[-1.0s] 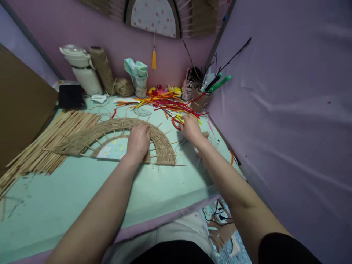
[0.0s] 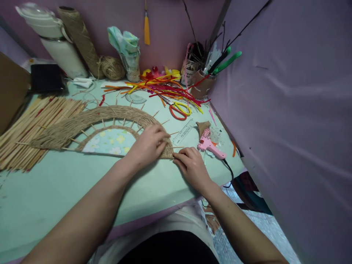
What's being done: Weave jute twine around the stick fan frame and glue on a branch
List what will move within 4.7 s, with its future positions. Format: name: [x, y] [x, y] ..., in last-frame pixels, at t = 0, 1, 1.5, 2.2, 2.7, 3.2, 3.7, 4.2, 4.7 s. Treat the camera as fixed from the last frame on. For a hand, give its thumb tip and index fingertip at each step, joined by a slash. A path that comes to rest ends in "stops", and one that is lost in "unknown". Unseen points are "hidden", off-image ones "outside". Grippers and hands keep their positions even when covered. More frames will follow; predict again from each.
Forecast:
pink hot glue gun: [210, 146] [210, 146] [210, 146] [210, 144] [211, 161] [202, 171] stops
left hand: [165, 140]/[169, 138] [170, 161]/[169, 164] [174, 160]/[172, 160] [174, 162]/[172, 164] [173, 163]/[172, 165] [173, 165]/[171, 168] stops
right hand: [175, 160]/[172, 155] [175, 159]/[173, 157] [181, 161]/[179, 159] [211, 148]/[214, 142] [216, 168]/[206, 172] [208, 179]/[202, 189] [205, 177]/[201, 188] stops

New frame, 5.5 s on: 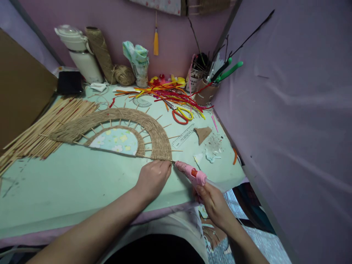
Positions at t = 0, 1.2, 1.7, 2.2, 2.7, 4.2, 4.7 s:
jute-woven stick fan: [114, 127] [118, 125] [123, 125] [125, 126] [124, 126] [113, 127] [113, 128]
pink hot glue gun: [195, 176] [215, 144] stops
left hand: [170, 165]/[168, 168] [170, 163]/[167, 166] [170, 165]/[167, 166] [172, 160]/[169, 161] [172, 156]/[169, 160] [167, 159]/[172, 160] [168, 159]/[171, 161]
right hand: [198, 184]/[197, 196] [214, 150]/[217, 141] [178, 162]/[177, 163] [178, 162]/[177, 164] [178, 162]/[177, 164] [178, 166]/[173, 163] [174, 165]/[171, 163]

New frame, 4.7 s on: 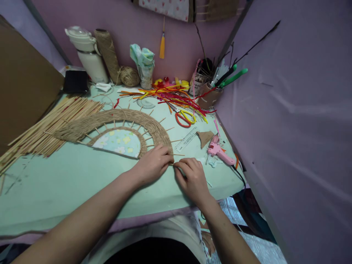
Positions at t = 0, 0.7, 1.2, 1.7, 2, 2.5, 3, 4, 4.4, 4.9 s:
jute-woven stick fan: [117, 128] [116, 129] [115, 128] [116, 129] [116, 128] [115, 129] [115, 129] [112, 130] [106, 130] [103, 129]
left hand: [170, 162]/[173, 164] [170, 161]/[174, 161] [170, 160]/[173, 160] [170, 160]/[173, 160] [170, 160]/[173, 160] [170, 160]/[174, 160] [170, 160]/[174, 160] [138, 147]/[144, 144] [128, 146]/[133, 145] [123, 146]/[130, 145]
right hand: [176, 168]/[173, 166] [176, 168]/[172, 166] [180, 169]/[178, 162] [179, 170]/[176, 161] [178, 171]/[174, 163] [181, 172]/[177, 163] [182, 171]/[177, 162] [170, 146]/[167, 137] [150, 127]/[148, 121] outside

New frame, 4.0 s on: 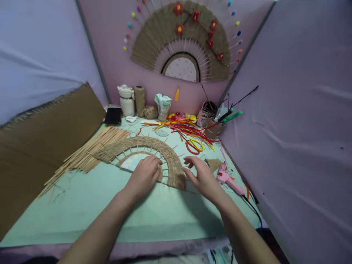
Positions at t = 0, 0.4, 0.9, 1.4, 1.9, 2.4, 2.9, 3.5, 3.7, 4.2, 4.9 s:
jute-woven stick fan: [141, 153] [136, 153] [135, 152] [139, 152] [144, 152] [148, 152] [166, 65] [154, 111] [163, 118] [171, 123] [171, 124]
left hand: [159, 169]/[163, 166] [151, 167]/[155, 167] [147, 166]/[152, 167] [146, 167]/[148, 160] [145, 180]/[148, 155] [141, 170]/[151, 153] [149, 118]/[144, 108] [163, 130]/[158, 123] [152, 135]/[151, 131] [129, 135]/[136, 137] [138, 135]/[138, 138]
right hand: [185, 169]/[183, 161] [166, 152]/[164, 147] [151, 74]/[152, 72] [166, 130]/[166, 130] [189, 163]/[187, 163] [218, 153]/[214, 153] [208, 148]/[206, 150] [171, 136]/[168, 130] [175, 138]/[174, 134] [176, 141]/[178, 137] [176, 141]/[178, 138]

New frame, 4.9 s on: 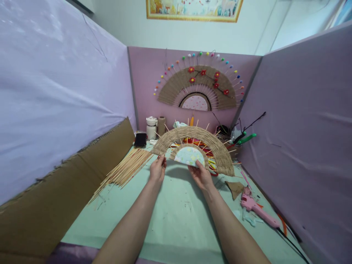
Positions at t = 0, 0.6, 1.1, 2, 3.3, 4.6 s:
jute-woven stick fan: [191, 145] [192, 144] [190, 145] [191, 145] [187, 145] [173, 142]
left hand: [165, 154]/[163, 157] [152, 150]/[156, 151] [151, 152]/[151, 152] [144, 151]/[151, 151] [157, 153]/[157, 149] [166, 157]/[166, 151]

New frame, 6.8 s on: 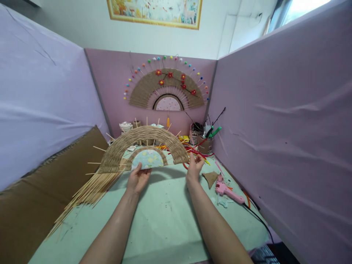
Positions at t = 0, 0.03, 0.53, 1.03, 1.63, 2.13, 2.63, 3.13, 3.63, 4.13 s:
jute-woven stick fan: [147, 147] [147, 147] [148, 150] [146, 150] [149, 151] [149, 151] [150, 152] [153, 154] stops
left hand: [141, 164]/[142, 157] [141, 164]/[142, 157] [145, 164]/[142, 156] [145, 163]/[142, 157] [148, 164]/[146, 159] [149, 165]/[147, 160] [150, 166]/[149, 161] [152, 166]/[152, 161] [153, 167]/[151, 159] [153, 168]/[154, 162]
right hand: [193, 153]/[198, 152] [193, 153]/[198, 152] [167, 138]/[172, 137] [170, 130]/[173, 129] [157, 133]/[159, 126] [154, 122]/[155, 117] [145, 129]/[147, 130] [133, 140]/[136, 139] [123, 141]/[120, 135] [121, 143]/[121, 141]

